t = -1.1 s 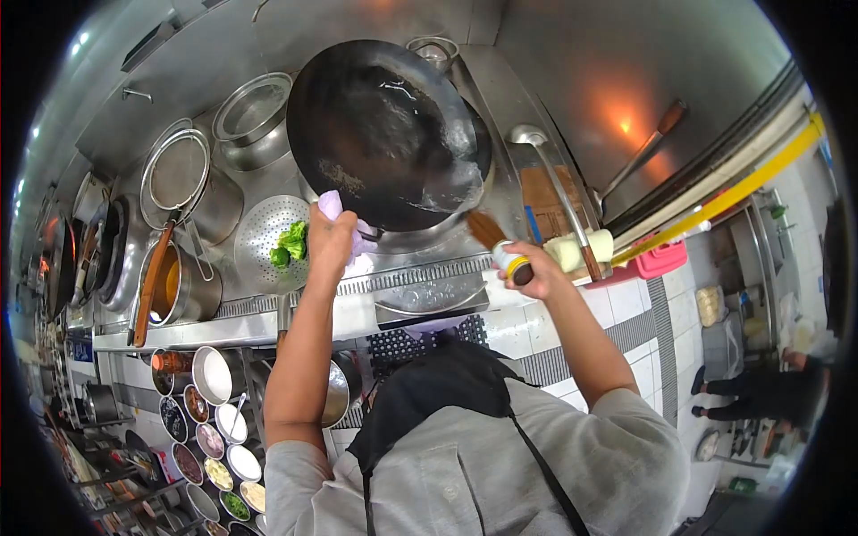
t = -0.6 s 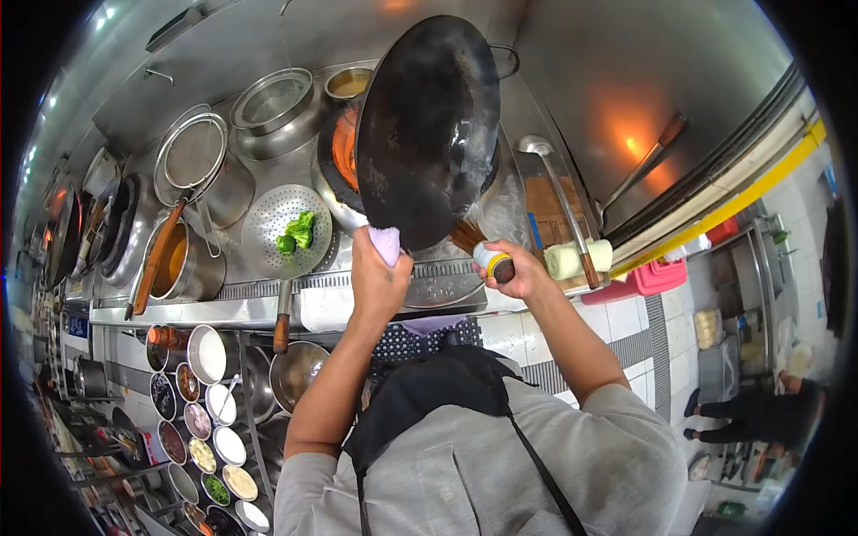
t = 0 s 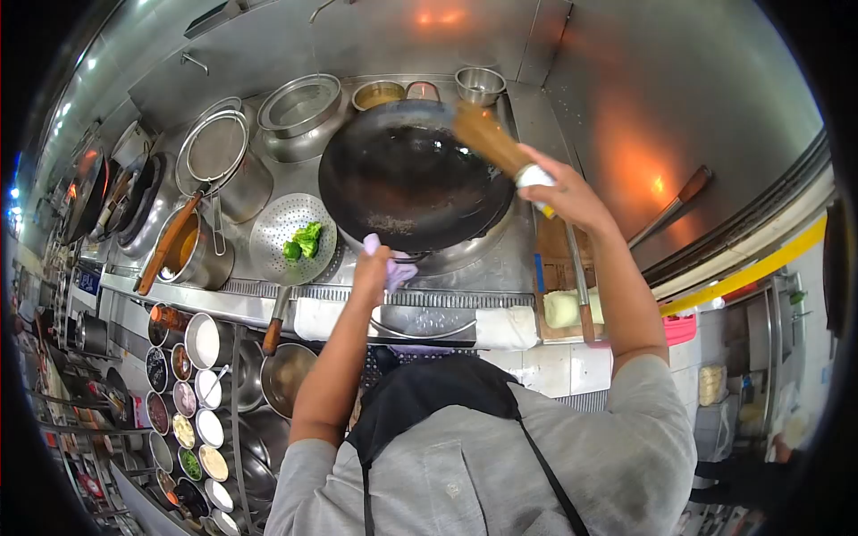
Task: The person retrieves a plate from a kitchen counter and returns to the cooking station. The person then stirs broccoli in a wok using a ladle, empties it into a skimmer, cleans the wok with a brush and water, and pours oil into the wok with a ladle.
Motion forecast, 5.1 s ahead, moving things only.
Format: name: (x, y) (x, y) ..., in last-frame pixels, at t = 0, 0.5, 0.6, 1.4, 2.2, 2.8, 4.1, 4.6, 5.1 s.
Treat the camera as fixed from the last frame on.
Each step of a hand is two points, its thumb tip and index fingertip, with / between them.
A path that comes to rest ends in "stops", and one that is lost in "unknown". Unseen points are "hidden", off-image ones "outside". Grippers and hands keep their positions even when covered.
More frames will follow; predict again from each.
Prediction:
bamboo wok brush: (507, 155) (448, 158) (428, 210) (481, 148) (541, 210) (481, 174) (511, 280) stops
purple cloth: (390, 264) (404, 253) (404, 251) (343, 320) stops
steel ladle with wooden handle: (574, 255) (574, 255) (574, 255) (574, 255) (574, 255) (574, 255) (574, 255) (562, 202) (260, 182)
left hand: (386, 250)/(389, 251) (400, 235)/(400, 233) (400, 233)/(398, 234) (342, 304)/(334, 303) (343, 314)/(323, 294) (332, 311)/(311, 295) (323, 290)/(315, 272) (235, 326)/(221, 316) (142, 308)/(141, 308)
right hand: (526, 198)/(521, 152) (463, 185)/(458, 153) (452, 213)/(437, 189) (479, 177)/(478, 151) (530, 231)/(550, 210) (494, 210)/(501, 175) (513, 284)/(526, 263) (570, 240)/(569, 231) (249, 174)/(244, 161)

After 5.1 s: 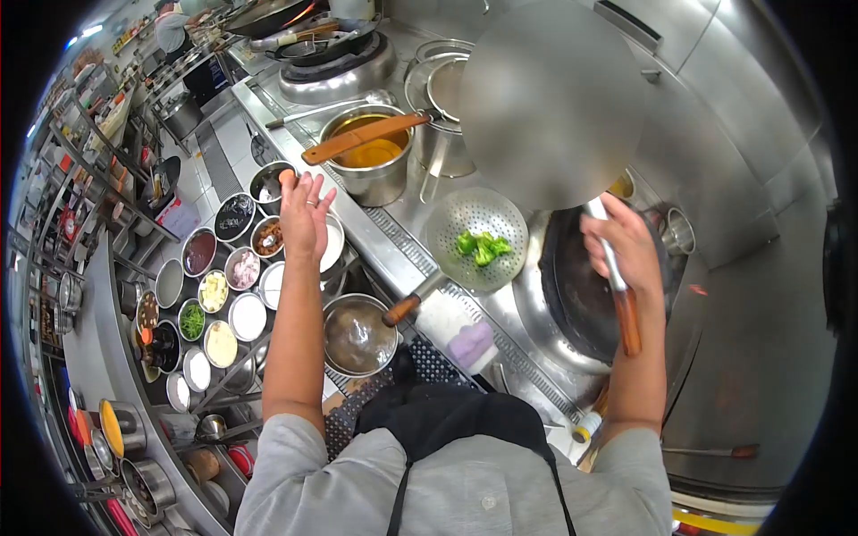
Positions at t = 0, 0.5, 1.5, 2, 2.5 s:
steel ladle with wooden handle: (610, 255) (407, 113) (665, 237) (666, 342) (649, 341)
left hand: (304, 181)/(293, 172) (304, 179)/(305, 163) (362, 353)/(367, 347) (482, 420)/(487, 415) (507, 449)/(524, 435)
right hand: (594, 224)/(583, 194) (424, 119)/(427, 123) (675, 259)/(664, 239) (656, 365)/(662, 343) (634, 356)/(645, 339)

